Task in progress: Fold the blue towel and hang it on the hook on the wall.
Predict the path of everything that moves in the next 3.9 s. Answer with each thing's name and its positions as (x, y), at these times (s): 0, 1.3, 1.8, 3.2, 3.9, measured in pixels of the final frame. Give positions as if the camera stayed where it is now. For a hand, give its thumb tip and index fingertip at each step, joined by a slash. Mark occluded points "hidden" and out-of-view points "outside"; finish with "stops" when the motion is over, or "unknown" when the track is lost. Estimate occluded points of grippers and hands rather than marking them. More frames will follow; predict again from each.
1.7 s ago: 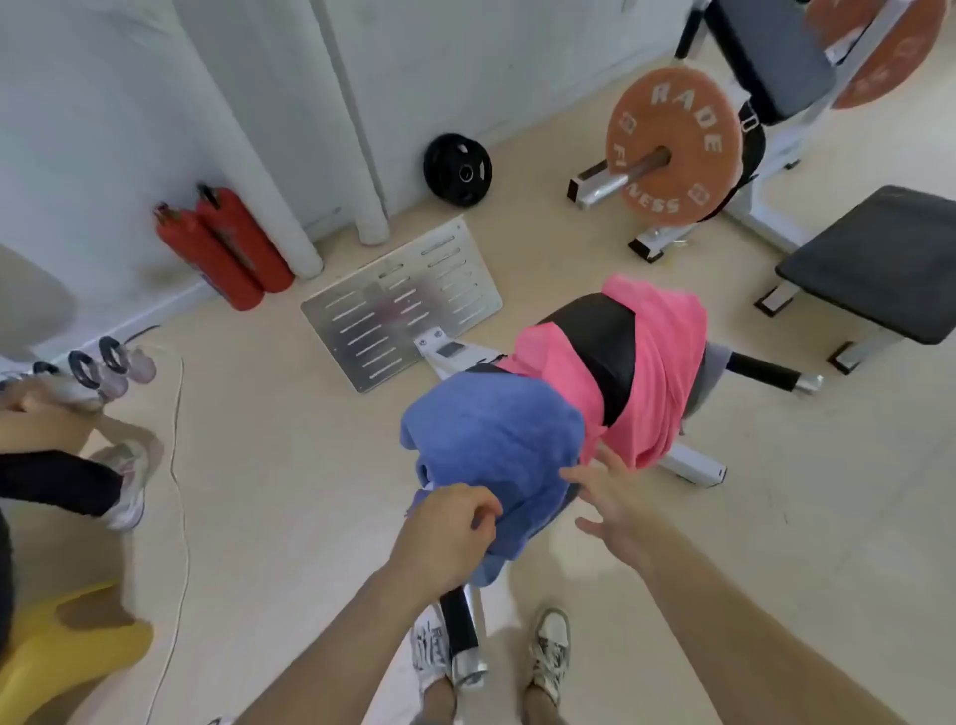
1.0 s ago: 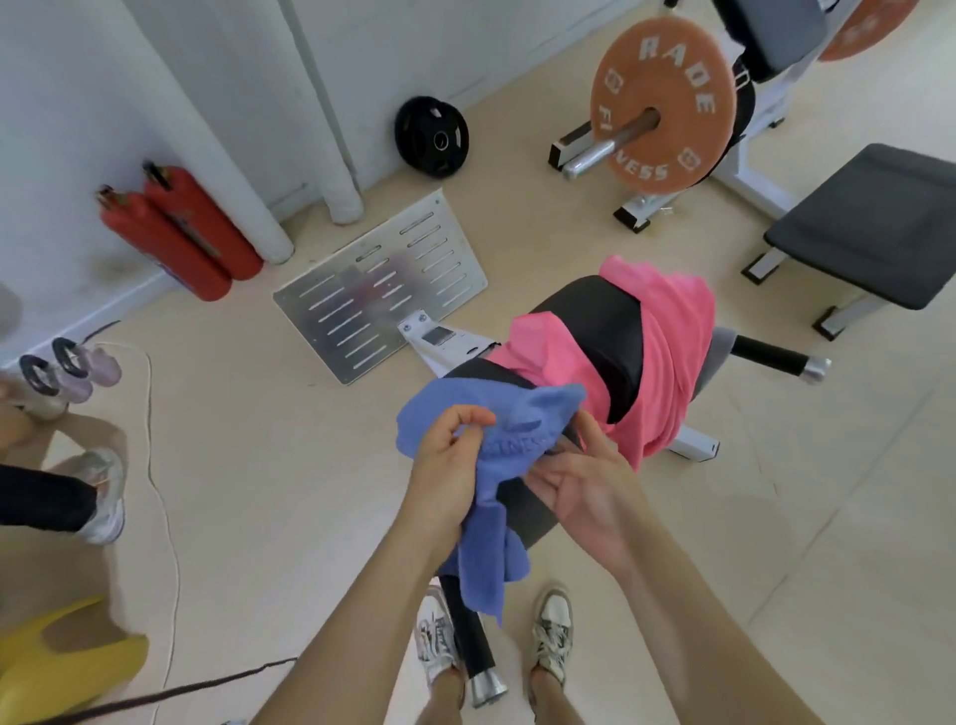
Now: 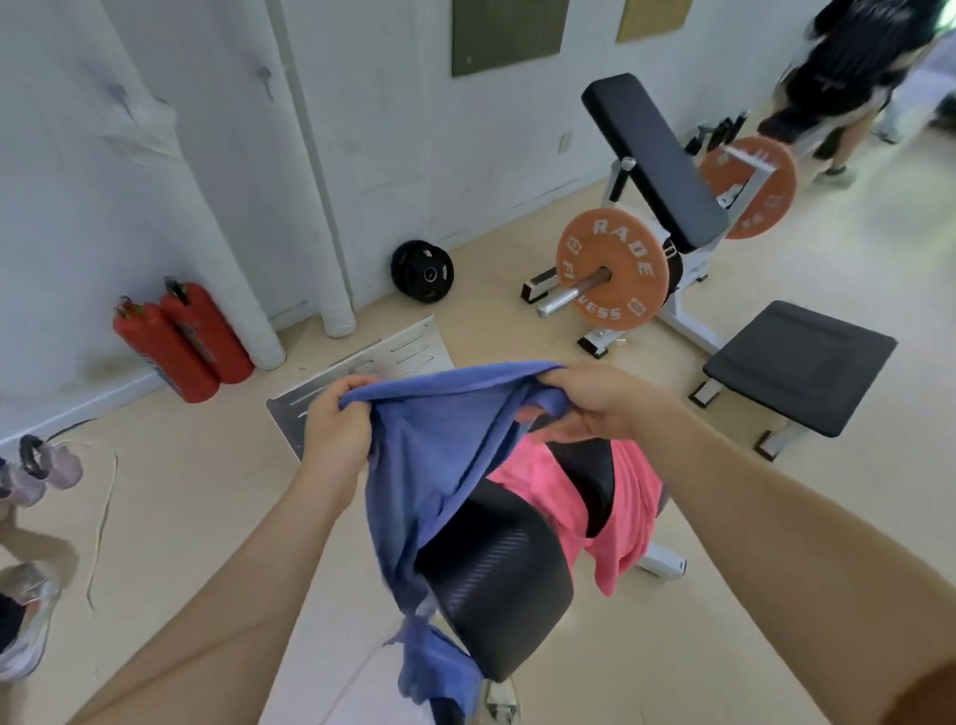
blue towel: (436, 448) (504, 532) (517, 532) (488, 541) (511, 507)
left hand: (361, 406)/(388, 393) (507, 564)/(519, 573) (460, 551)/(476, 543) (399, 534)/(399, 516) (475, 459)/(463, 445)
right hand: (529, 376)/(515, 387) (511, 602)/(486, 565) (541, 574)/(558, 592) (505, 587)/(518, 565) (511, 464)/(497, 444)

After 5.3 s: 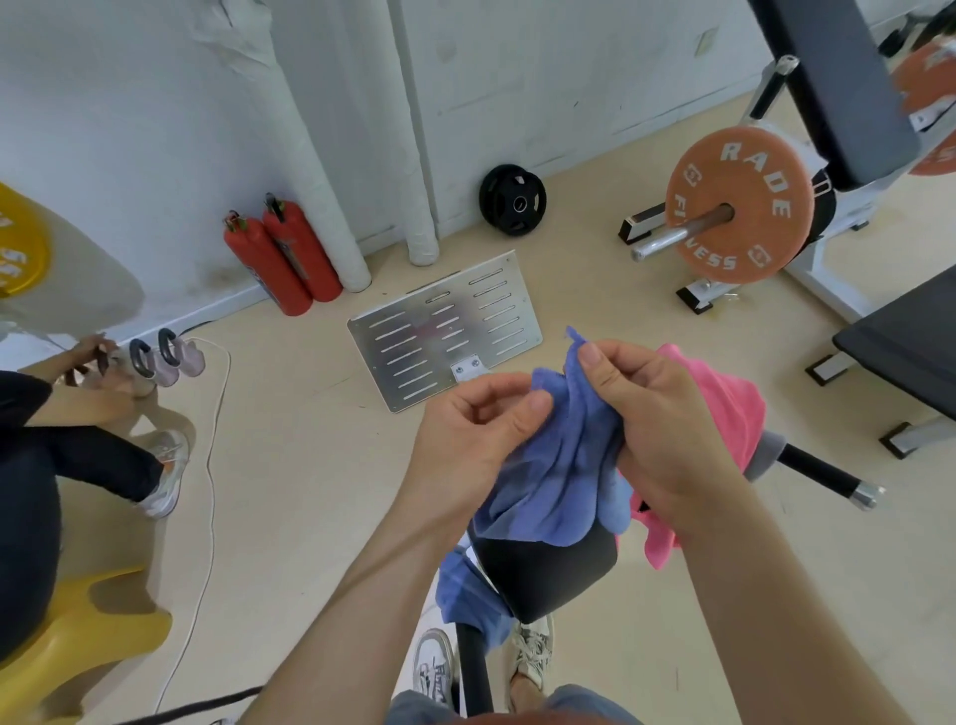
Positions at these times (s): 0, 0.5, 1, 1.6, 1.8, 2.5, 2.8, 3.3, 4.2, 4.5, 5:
blue towel: (556, 460) (538, 456) (523, 445) (528, 390) (547, 354) (562, 286) (555, 436) (539, 456) (545, 384) (543, 496) (551, 508)
left hand: (543, 397)/(548, 392) (516, 361)/(532, 357) (502, 357)/(525, 345) (504, 389)/(503, 352) (466, 450)/(467, 440) (430, 301)/(430, 286) (438, 468)/(444, 460) (456, 516)/(456, 509) (428, 388)/(420, 394) (420, 525)/(434, 512) (583, 609)/(590, 605)
right hand: (580, 350)/(565, 379) (527, 353)/(521, 344) (508, 355)/(529, 346) (515, 279)/(519, 271) (589, 223)/(597, 220) (690, 258)/(692, 258) (671, 442)/(666, 455) (620, 471)/(630, 492) (670, 367)/(666, 360) (662, 587)/(657, 581) (628, 642)/(627, 616)

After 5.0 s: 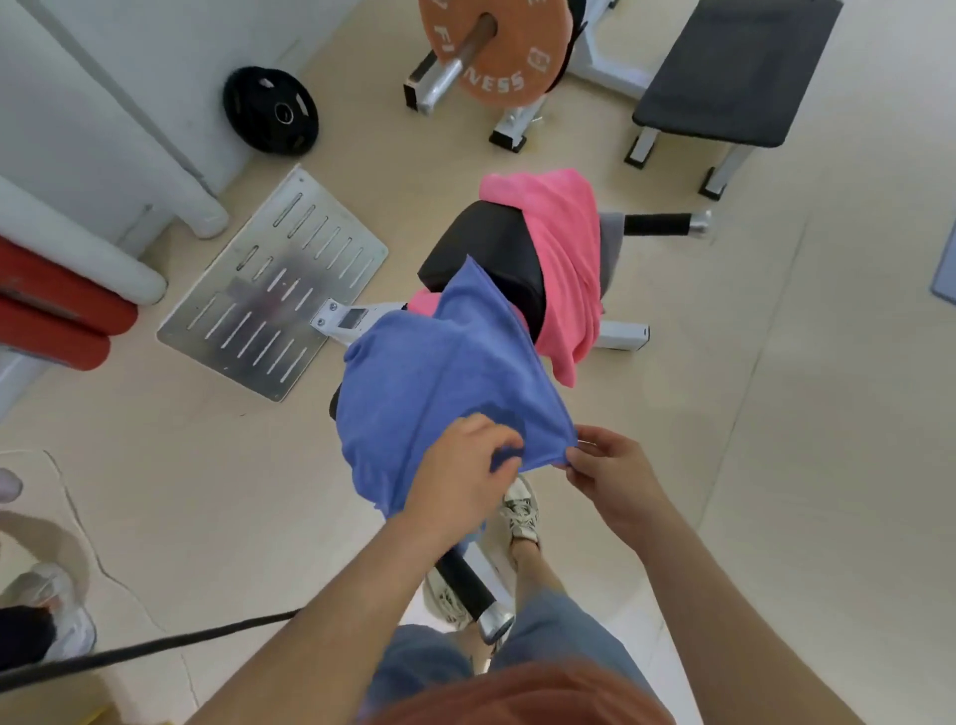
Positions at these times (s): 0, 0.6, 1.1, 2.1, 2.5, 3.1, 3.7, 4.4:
blue towel: (441, 386) (452, 383) (451, 389) (439, 393) (446, 382) (446, 372) (445, 376) (436, 346)
left hand: (513, 456)/(518, 449) (567, 428)/(559, 444) (572, 436)/(567, 446) (341, 343)/(341, 333) (366, 356)/(346, 365) (358, 348)/(352, 333) (365, 353)/(364, 350) (319, 313)/(309, 302)
right hand: (567, 458)/(556, 438) (577, 436)/(556, 422) (568, 417)/(567, 426) (482, 294)/(494, 308) (497, 251)/(497, 267) (498, 227)/(513, 247) (502, 227)/(516, 244) (493, 188)/(503, 214)

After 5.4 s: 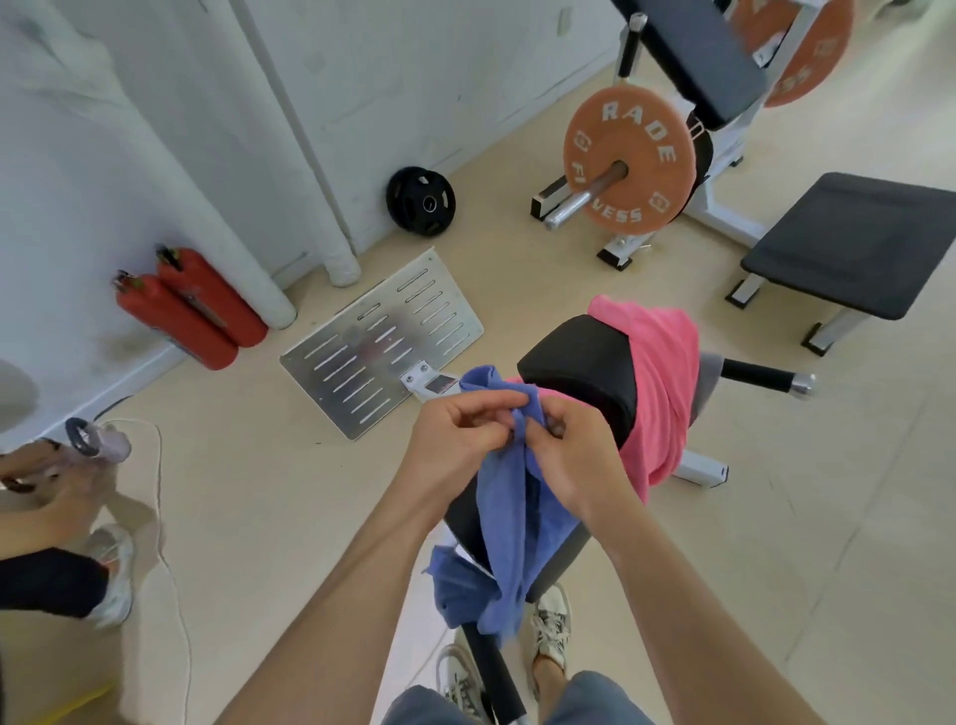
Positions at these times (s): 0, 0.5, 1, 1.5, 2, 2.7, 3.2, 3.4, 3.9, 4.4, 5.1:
blue towel: (515, 493) (541, 471) (527, 427) (540, 420) (552, 411) (488, 491) (511, 490) (526, 475) (524, 483) (538, 454) (593, 399)
left hand: (503, 426)/(526, 401) (524, 372)/(549, 375) (521, 302)/(542, 305) (526, 351)/(510, 336) (512, 368)/(507, 304) (470, 364)/(474, 379) (413, 411)/(413, 412) (447, 447)/(423, 432) (427, 464)/(444, 448) (434, 425)/(449, 408) (564, 358)/(547, 351)
right hand: (518, 413)/(521, 430) (531, 376)/(528, 390) (531, 330)/(521, 361) (555, 307)/(551, 334) (594, 329)/(573, 328) (570, 591)/(583, 573) (615, 509)/(601, 500) (608, 464)/(609, 450) (597, 475)/(606, 468) (624, 432)/(628, 429) (593, 351)/(588, 320)

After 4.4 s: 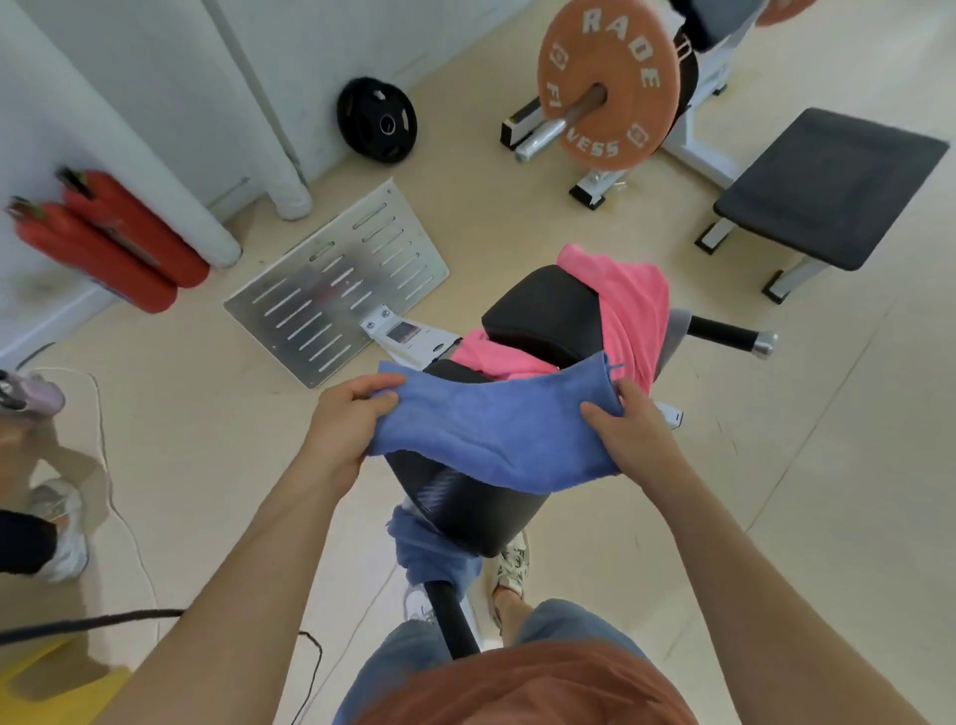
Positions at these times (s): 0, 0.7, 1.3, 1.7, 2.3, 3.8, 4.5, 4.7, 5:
blue towel: (500, 428) (556, 394) (495, 340) (228, 364) outside outside outside outside outside
left hand: (390, 398)/(406, 380) (528, 354)/(510, 337) (450, 235)/(438, 275) (20, 210)/(91, 290) outside outside outside unknown
right hand: (588, 404)/(593, 401) (561, 343)/(556, 313) (526, 299)/(530, 230) (270, 374)/(393, 382) outside outside outside unknown

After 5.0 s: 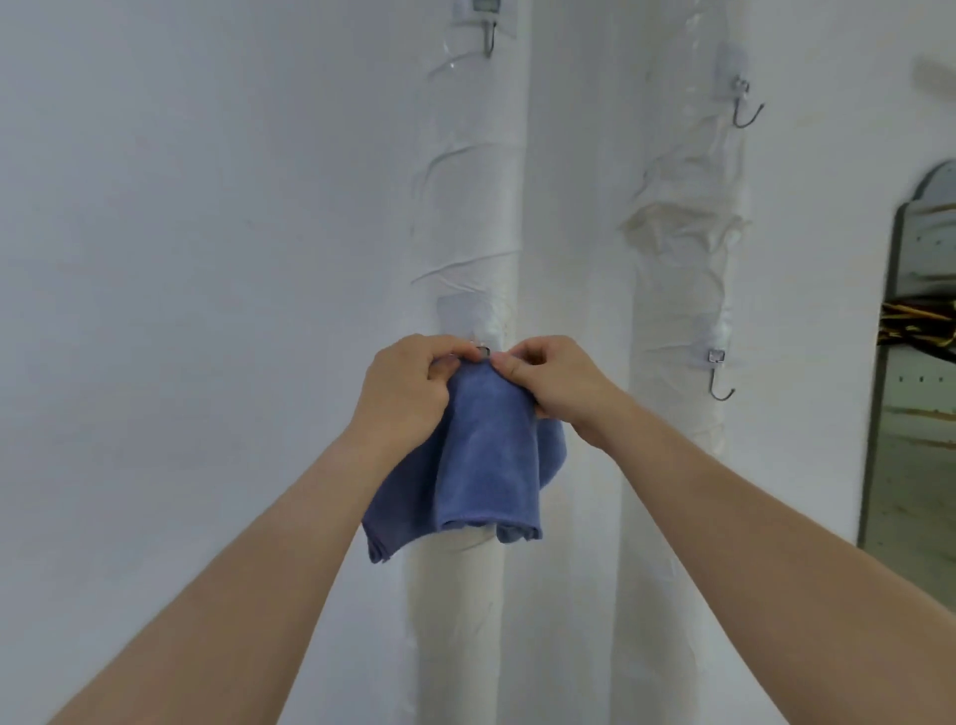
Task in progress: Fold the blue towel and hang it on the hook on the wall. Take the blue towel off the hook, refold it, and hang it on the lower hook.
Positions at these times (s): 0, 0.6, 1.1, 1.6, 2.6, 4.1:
blue towel: (475, 456) (499, 498) (471, 482) (471, 482) hidden hidden
left hand: (450, 357)/(484, 355) (447, 414)/(461, 402) (408, 505)/(435, 483) outside unknown
right hand: (485, 353)/(493, 374) (490, 406)/(504, 417) (545, 466)/(521, 464) outside unknown

